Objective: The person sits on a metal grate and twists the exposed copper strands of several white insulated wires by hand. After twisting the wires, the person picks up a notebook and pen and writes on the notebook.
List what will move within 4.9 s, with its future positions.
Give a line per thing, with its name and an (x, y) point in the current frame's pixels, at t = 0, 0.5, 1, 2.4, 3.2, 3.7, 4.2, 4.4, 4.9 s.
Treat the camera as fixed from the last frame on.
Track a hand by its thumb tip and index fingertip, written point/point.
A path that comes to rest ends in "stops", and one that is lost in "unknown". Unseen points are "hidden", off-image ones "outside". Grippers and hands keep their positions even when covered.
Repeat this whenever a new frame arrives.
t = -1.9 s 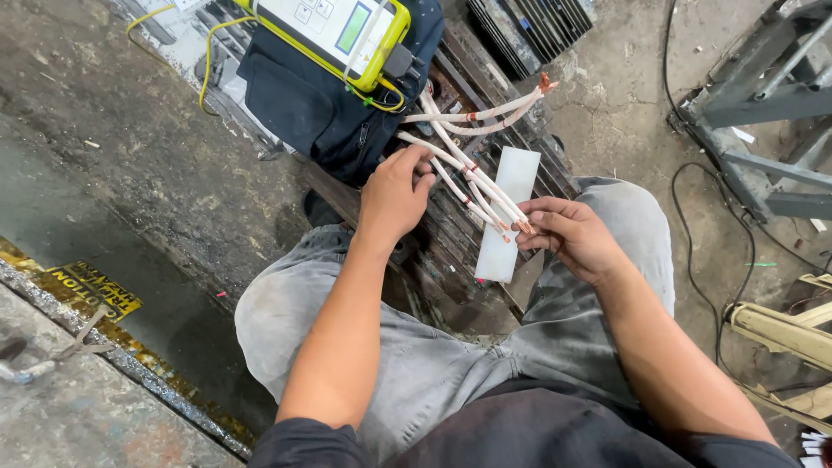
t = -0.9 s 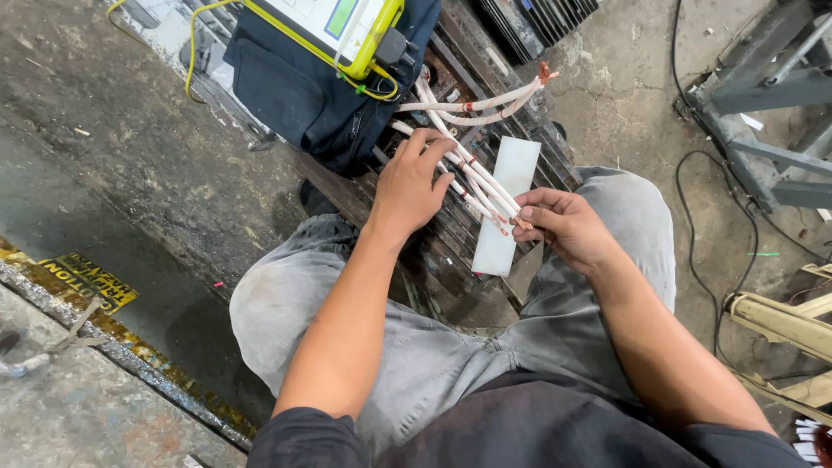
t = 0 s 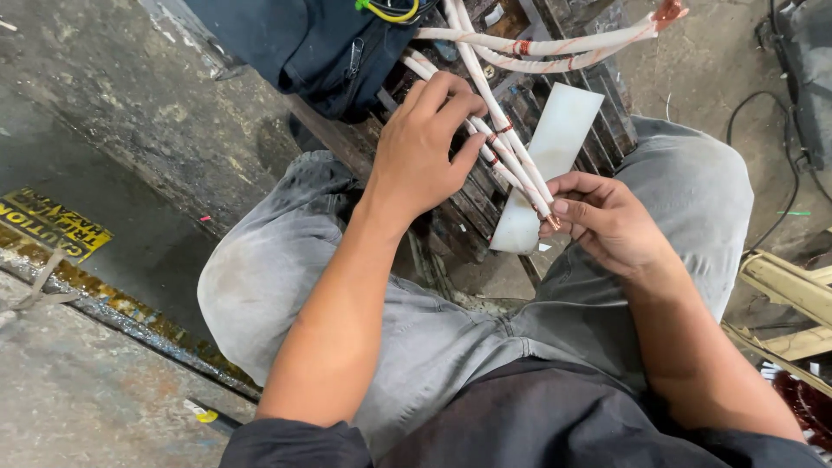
white insulated wire bundle with copper ends: (501, 130) (503, 127) (538, 115) (470, 36) (463, 79) (457, 73) (452, 64) (451, 56) (459, 67)
left hand: (481, 136)/(478, 115) (518, 191)/(564, 145) (571, 127)/(568, 118) (503, 30)/(513, 70) (477, 57)/(505, 70) (473, 56)/(487, 87) (473, 51)/(482, 80) (469, 41)/(484, 61) (475, 58)/(495, 85)
right hand: (556, 206)/(544, 194) (563, 206)/(552, 191) (582, 165)/(608, 133) (535, 54)/(547, 41) (472, 82)/(479, 74) (466, 77)/(474, 73) (485, 52)/(484, 55) (481, 40)/(478, 45) (493, 95)/(559, 20)

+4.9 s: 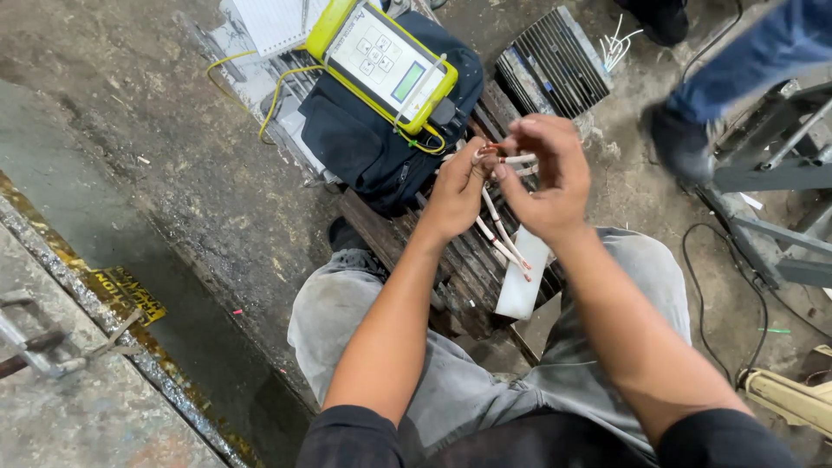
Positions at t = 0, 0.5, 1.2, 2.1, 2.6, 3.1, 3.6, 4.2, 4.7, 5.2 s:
white insulated wire bundle with copper ends: (476, 157) (470, 167) (475, 183) (473, 171) (475, 182) (487, 183) (493, 203) stops
left hand: (484, 151)/(495, 168) (492, 165)/(490, 147) (502, 189)/(496, 182) (486, 171)/(484, 176) (507, 184)/(502, 179) (542, 224)/(537, 218) (539, 265)/(529, 259) (537, 216)/(530, 214) (550, 232)/(541, 230) (548, 253)/(537, 252)
right hand: (496, 159)/(523, 126) (481, 164)/(490, 152) (498, 189)/(503, 175) (496, 178)/(509, 179) (516, 191)/(511, 184) (536, 211)/(537, 232) (529, 262)/(532, 267) (528, 227)/(530, 216) (541, 221)/(536, 240) (528, 257)/(534, 264)

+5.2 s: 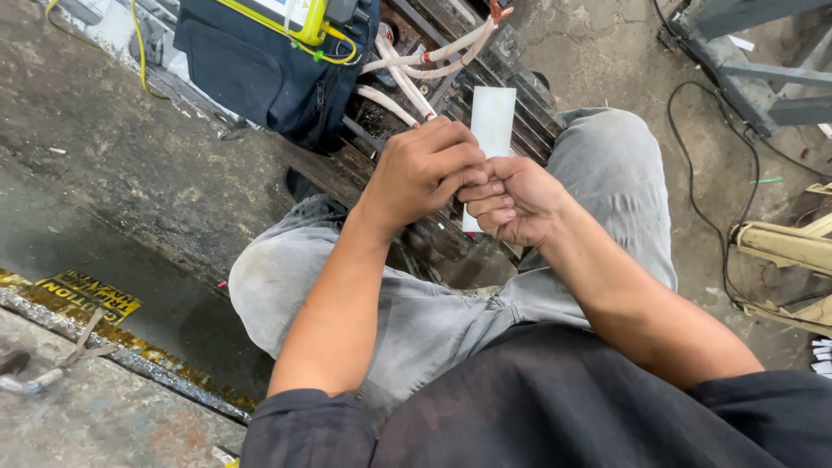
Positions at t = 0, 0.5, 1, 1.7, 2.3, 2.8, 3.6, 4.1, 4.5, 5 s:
white insulated wire bundle with copper ends: (425, 117) (410, 105) (415, 98) (423, 115) (415, 119) (396, 129) (408, 125) (415, 130) (428, 127) (428, 112)
left hand: (489, 167)/(478, 169) (449, 92)/(443, 97) (458, 77)/(451, 94) (475, 166)/(458, 170) (413, 156)/(396, 173) (381, 197)/(385, 206) (417, 203)/(401, 224) (419, 201)/(434, 220) (482, 199)/(477, 174) (479, 167)/(471, 134)
right hand: (478, 174)/(486, 180) (450, 126)/(461, 97) (462, 86)/(476, 116) (448, 165)/(462, 184) (423, 171)/(416, 184) (414, 196)/(402, 205) (425, 196)/(411, 210) (443, 196)/(428, 209) (481, 196)/(479, 177) (476, 150)/(470, 150)

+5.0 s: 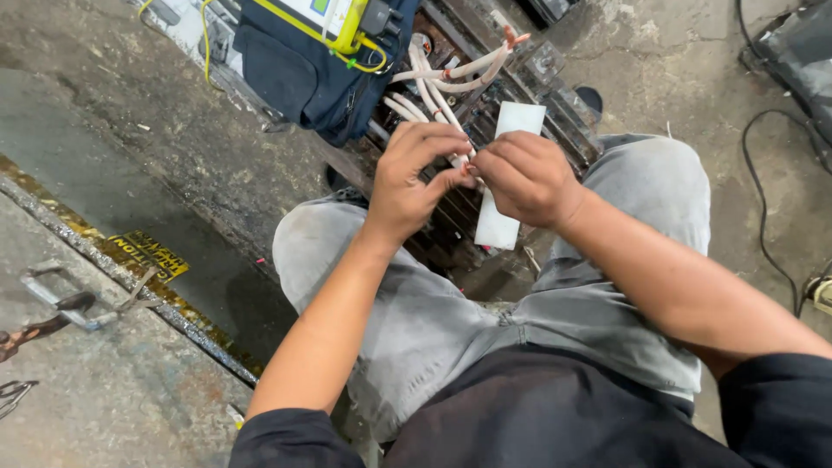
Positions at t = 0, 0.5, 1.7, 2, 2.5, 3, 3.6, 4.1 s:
white insulated wire bundle with copper ends: (439, 121) (446, 134) (443, 138) (445, 137) (449, 138) (454, 162) stops
white insulated wire bundle with copper ends: (466, 148) (466, 148) (469, 152) (460, 135) (476, 123) (482, 103) (489, 103) (458, 88)
left hand: (473, 180)/(473, 146) (475, 215)/(474, 186) (456, 171)/(419, 146) (469, 211)/(468, 180) (469, 186)/(478, 175) (502, 142)/(505, 77) (513, 113)/(514, 90) (479, 90)/(482, 69)
right hand: (479, 163)/(474, 162) (482, 198)/(482, 209) (499, 205)/(509, 175) (493, 196)/(503, 183) (519, 141)/(520, 122) (514, 120)/(515, 87) (534, 113)/(541, 99) (507, 70)/(501, 69)

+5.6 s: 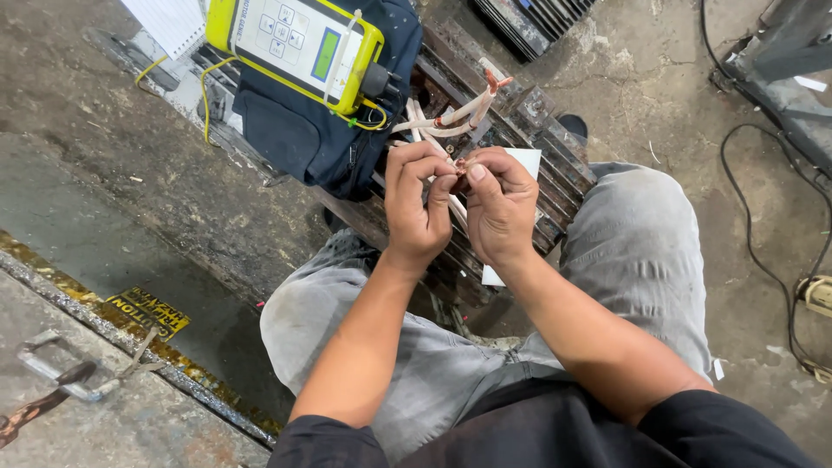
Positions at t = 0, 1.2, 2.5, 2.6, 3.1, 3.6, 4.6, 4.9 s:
white insulated wire bundle with copper ends: (439, 156) (451, 168) (456, 166) (457, 165) (464, 164) (469, 169) (473, 172) (481, 176)
left hand: (445, 175)/(450, 169) (475, 178)/(463, 160) (479, 161)/(484, 152) (479, 158)/(483, 151) (483, 154)/(487, 152) (501, 159)/(516, 142) (503, 167)/(493, 170) (507, 163)/(500, 167)
right hand: (477, 164)/(472, 164) (480, 167)/(480, 149) (483, 146)/(482, 148) (484, 146)/(485, 147) (496, 143)/(498, 144) (498, 146)/(502, 143) (489, 166)/(491, 156) (589, 156)/(589, 135)

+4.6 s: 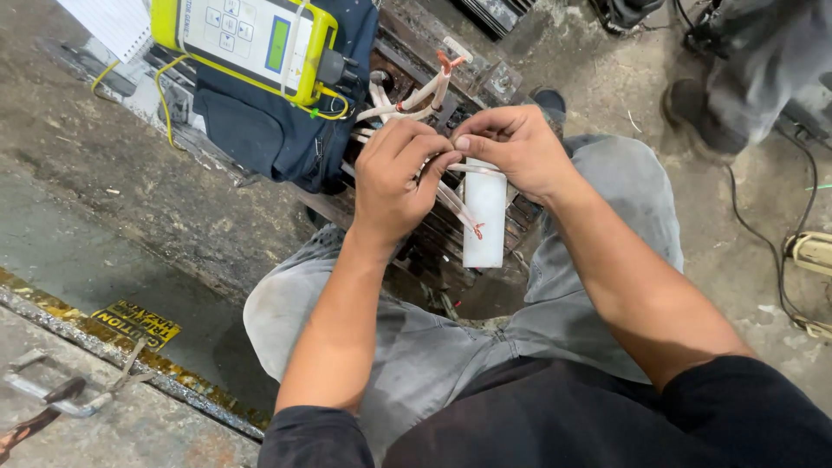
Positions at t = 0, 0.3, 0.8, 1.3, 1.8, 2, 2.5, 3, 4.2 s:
white insulated wire bundle with copper ends: (435, 153) (440, 157) (441, 152) (422, 148) (420, 147) (421, 146) (419, 150) (421, 152) (425, 157)
left hand: (460, 146)/(452, 149) (465, 141)/(459, 146) (464, 153)/(456, 150) (444, 131)/(439, 133) (453, 159)/(443, 140) (458, 158)/(447, 144) (452, 149)/(445, 152) (448, 153)/(445, 153) (473, 189)/(469, 193)
right hand: (453, 146)/(455, 137) (556, 129)/(555, 107) (465, 161)/(460, 141) (441, 168)/(448, 137) (431, 166)/(434, 139) (430, 169)/(433, 144) (467, 162)/(470, 125) (457, 166)/(451, 151) (479, 186)/(488, 195)

